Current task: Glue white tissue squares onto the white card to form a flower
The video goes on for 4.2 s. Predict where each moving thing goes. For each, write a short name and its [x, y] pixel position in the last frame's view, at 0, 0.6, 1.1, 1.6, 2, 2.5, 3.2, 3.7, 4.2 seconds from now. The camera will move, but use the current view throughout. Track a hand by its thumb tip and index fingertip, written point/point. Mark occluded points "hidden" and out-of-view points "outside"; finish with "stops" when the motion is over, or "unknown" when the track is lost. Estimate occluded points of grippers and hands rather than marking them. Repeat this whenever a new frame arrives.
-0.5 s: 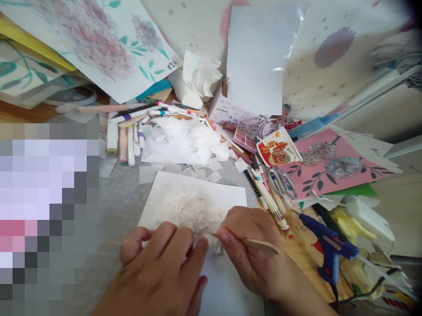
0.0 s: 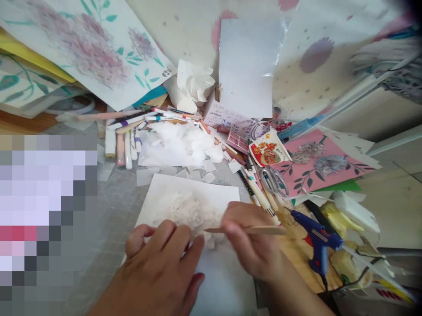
flat wooden craft stick: [245, 230] [285, 265] [265, 271] [261, 283] [267, 281] [256, 277] [276, 249] [279, 250] [265, 251]
left hand: [192, 267]/[202, 245] [195, 264]/[204, 241] [194, 255]/[210, 237] [194, 230]/[199, 230] [205, 224]/[205, 233] [199, 224]/[201, 234] [201, 228]/[204, 233] [204, 231]/[212, 226] [208, 233]/[209, 243]
right hand: [228, 223]/[230, 243] [276, 259]/[262, 263] [253, 263]/[246, 274] [244, 268]/[236, 275] [249, 265]/[241, 273] [241, 265]/[233, 267] [264, 242]/[253, 253] [271, 239]/[259, 251] [257, 242]/[249, 260]

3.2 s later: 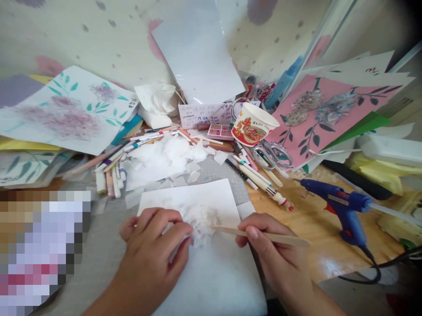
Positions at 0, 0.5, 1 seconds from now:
flat wooden craft stick: [260, 235] [265, 235] [250, 239]
left hand: [183, 233]/[191, 236] [187, 234]/[197, 227] [193, 235]/[199, 244]
right hand: [244, 231]/[237, 245] [252, 225]/[245, 241] [236, 232]/[234, 253]

